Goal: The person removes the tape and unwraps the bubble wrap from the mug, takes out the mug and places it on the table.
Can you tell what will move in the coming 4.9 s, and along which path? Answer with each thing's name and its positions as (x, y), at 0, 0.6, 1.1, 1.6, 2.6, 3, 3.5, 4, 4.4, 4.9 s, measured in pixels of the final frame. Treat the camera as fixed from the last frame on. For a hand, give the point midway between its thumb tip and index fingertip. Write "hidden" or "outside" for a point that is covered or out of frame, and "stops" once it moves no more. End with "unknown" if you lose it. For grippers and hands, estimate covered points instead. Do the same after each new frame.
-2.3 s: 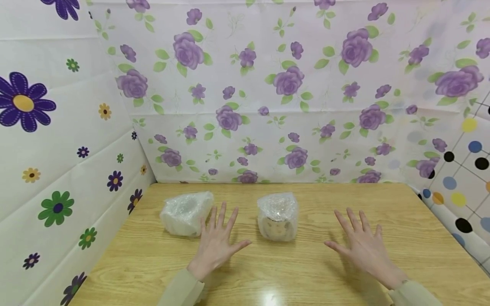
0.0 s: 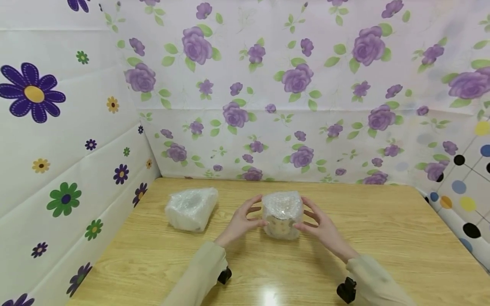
mug wrapped in bubble wrap: (283, 216) (283, 215) (283, 215) (283, 216) (283, 216) (284, 216) (284, 216) (283, 219) (283, 223) (285, 227)
left hand: (261, 206) (262, 204) (263, 205) (264, 205) (265, 206) (265, 207) (265, 207) (265, 209) (265, 211) (266, 216)
right hand: (295, 209) (295, 209) (294, 209) (294, 210) (294, 211) (295, 211) (295, 211) (295, 213) (296, 216) (297, 220)

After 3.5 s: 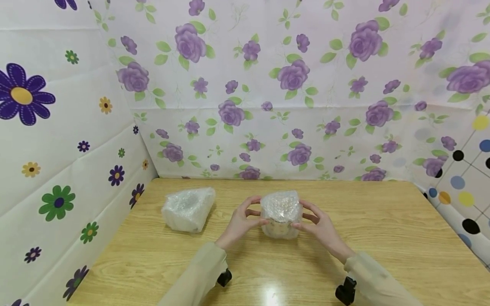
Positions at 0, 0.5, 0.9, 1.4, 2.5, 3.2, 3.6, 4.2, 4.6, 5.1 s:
mug wrapped in bubble wrap: (281, 215) (280, 218) (281, 222) (282, 226) stops
left hand: (262, 206) (262, 208) (262, 211) (263, 215) stops
right hand: (293, 210) (292, 212) (293, 215) (294, 220) (295, 222) (295, 223) (295, 223) (297, 221) (299, 220) (299, 217)

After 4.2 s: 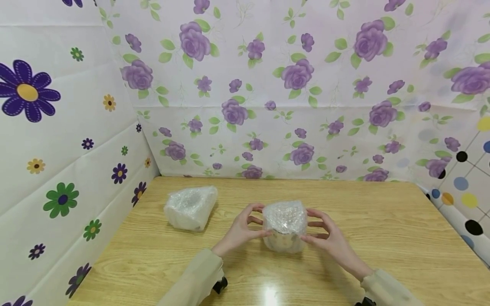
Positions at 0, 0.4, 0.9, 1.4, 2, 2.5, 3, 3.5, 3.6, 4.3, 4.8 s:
right hand: (301, 221) (302, 220) (302, 216) (302, 210) (296, 208) (295, 209) (295, 209) (297, 210) stops

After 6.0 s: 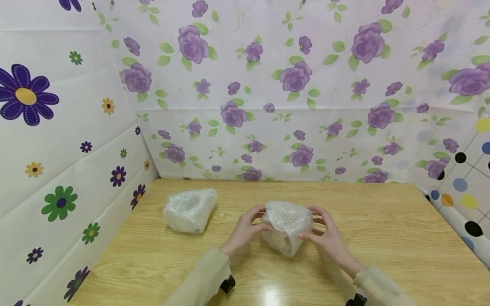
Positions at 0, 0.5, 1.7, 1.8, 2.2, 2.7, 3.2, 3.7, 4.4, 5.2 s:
left hand: (267, 215) (267, 213) (259, 211) (259, 211) (259, 211) (260, 219) (264, 224) (266, 230) (269, 231) (271, 233)
right hand: (299, 219) (299, 219) (302, 209) (299, 209) (295, 207) (292, 209) stops

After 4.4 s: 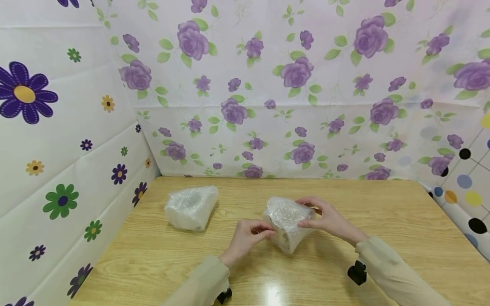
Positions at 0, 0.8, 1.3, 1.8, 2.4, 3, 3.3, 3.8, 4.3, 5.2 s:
left hand: (270, 229) (272, 230) (272, 231) (272, 231) (273, 233) (271, 223) (266, 213) (262, 208) (263, 205) (268, 208)

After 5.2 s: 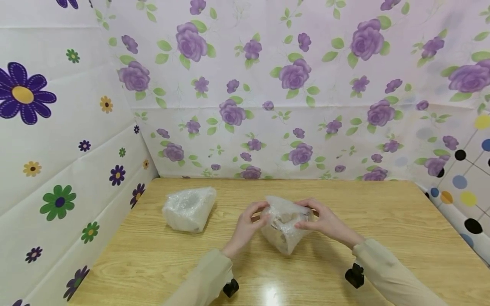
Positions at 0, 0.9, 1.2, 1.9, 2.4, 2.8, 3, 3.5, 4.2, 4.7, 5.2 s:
right hand: (291, 212) (298, 205) (301, 202) (312, 193) (314, 194) (317, 199) (319, 201) (319, 204) (320, 203) (318, 199) (310, 202)

